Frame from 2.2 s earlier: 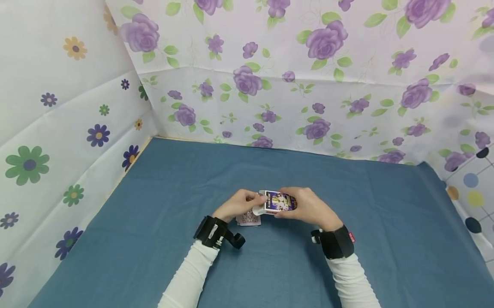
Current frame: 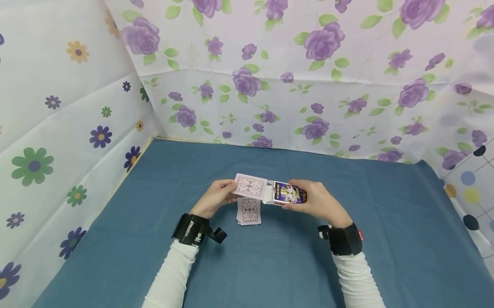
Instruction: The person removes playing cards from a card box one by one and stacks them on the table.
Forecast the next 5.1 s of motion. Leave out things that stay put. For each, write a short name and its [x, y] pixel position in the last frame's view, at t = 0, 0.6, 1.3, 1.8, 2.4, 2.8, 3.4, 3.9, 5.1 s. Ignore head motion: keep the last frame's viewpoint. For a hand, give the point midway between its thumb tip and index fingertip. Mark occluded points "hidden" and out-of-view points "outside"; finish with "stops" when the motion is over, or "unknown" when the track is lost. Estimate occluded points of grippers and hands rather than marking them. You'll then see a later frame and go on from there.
purple playing card box: [288, 193] [287, 194] [287, 194] [281, 199] [280, 202] [279, 203] [281, 205] [285, 205] [289, 203]
red-backed playing card: [250, 187] [247, 200] [247, 208] [245, 216] stops
red-backed playing card: hidden hidden hidden hidden hidden hidden [258, 202] [256, 201] [235, 206]
left hand: [238, 183] [237, 188] [239, 194] [254, 186] [260, 202] [259, 203] [259, 202] [252, 196] [234, 184]
right hand: [281, 194] [281, 194] [281, 195] [275, 199] [273, 203] [272, 203] [275, 204] [277, 204] [282, 203]

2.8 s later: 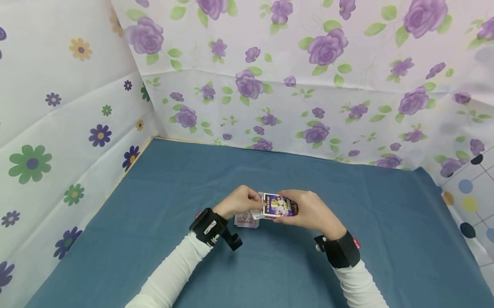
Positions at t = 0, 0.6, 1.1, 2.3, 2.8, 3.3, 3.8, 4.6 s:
purple playing card box: [279, 206] [282, 208] [285, 208] [289, 206] [289, 207] [287, 209] [285, 210] [283, 214]
red-backed playing card: hidden [263, 206] [261, 205] [239, 210] [244, 213] [248, 224] stops
left hand: [260, 206] [259, 205] [252, 199] [234, 186] [237, 191] [237, 194] [265, 207] [261, 217]

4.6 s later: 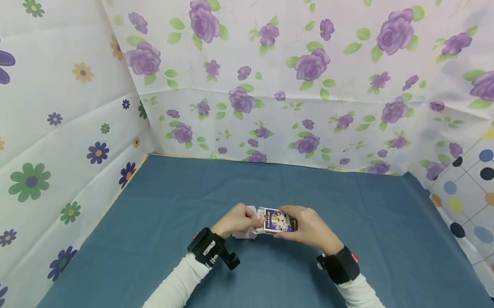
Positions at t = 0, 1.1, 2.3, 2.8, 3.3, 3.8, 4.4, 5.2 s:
red-backed playing card: [261, 215] [251, 210] [241, 221] [245, 230] stops
red-backed playing card: hidden hidden hidden hidden hidden [263, 214] [256, 209] [235, 203]
left hand: [257, 225] [242, 207] [233, 204] [256, 209] [259, 222] [258, 221] [245, 210] [226, 194]

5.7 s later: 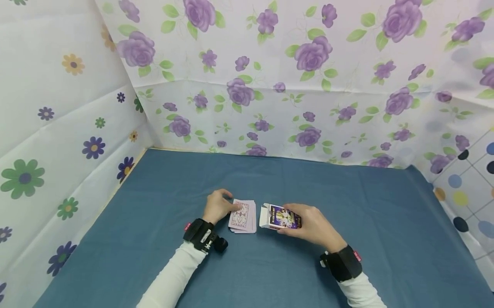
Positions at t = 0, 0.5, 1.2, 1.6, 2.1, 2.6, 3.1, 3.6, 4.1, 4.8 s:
red-backed playing card: hidden hidden hidden hidden [255, 217] [243, 214] [231, 204] [239, 217] [231, 219] [231, 219]
left hand: [234, 200] [247, 199] [260, 222] [257, 224] [257, 221] [240, 204] [228, 190] [231, 197] [232, 200] [258, 219]

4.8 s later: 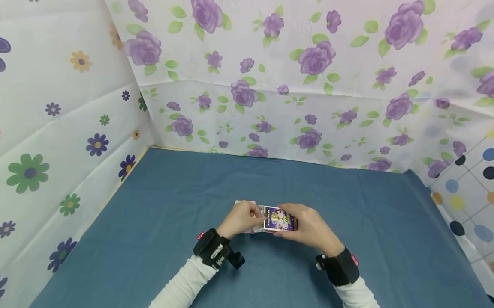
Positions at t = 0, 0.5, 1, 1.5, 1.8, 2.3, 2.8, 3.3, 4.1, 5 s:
red-backed playing card: hidden [260, 212] [260, 212] [254, 206] [243, 205] [239, 214] [244, 214] [246, 225] stops
left hand: [260, 219] [258, 218] [250, 211] [243, 200] [237, 193] [236, 199] [236, 196] [262, 214] [261, 221] [254, 206]

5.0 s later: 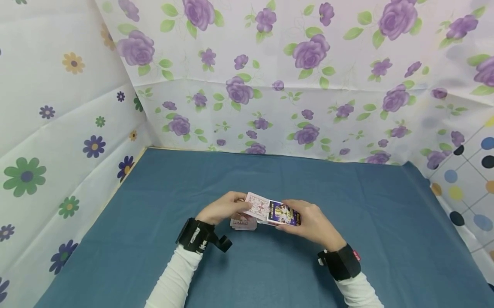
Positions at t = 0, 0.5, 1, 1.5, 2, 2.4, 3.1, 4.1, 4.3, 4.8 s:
red-backed playing card: [257, 206] [252, 198] [245, 200] [240, 210] [243, 220] [243, 220] [243, 220] [243, 220] [243, 220] hidden
red-backed playing card: hidden hidden hidden hidden hidden hidden [263, 207] [252, 197] [248, 197] [240, 210]
left hand: [252, 203] [243, 193] [237, 188] [233, 198] [261, 207] [262, 212] [259, 214] [240, 191] [236, 190] [234, 195]

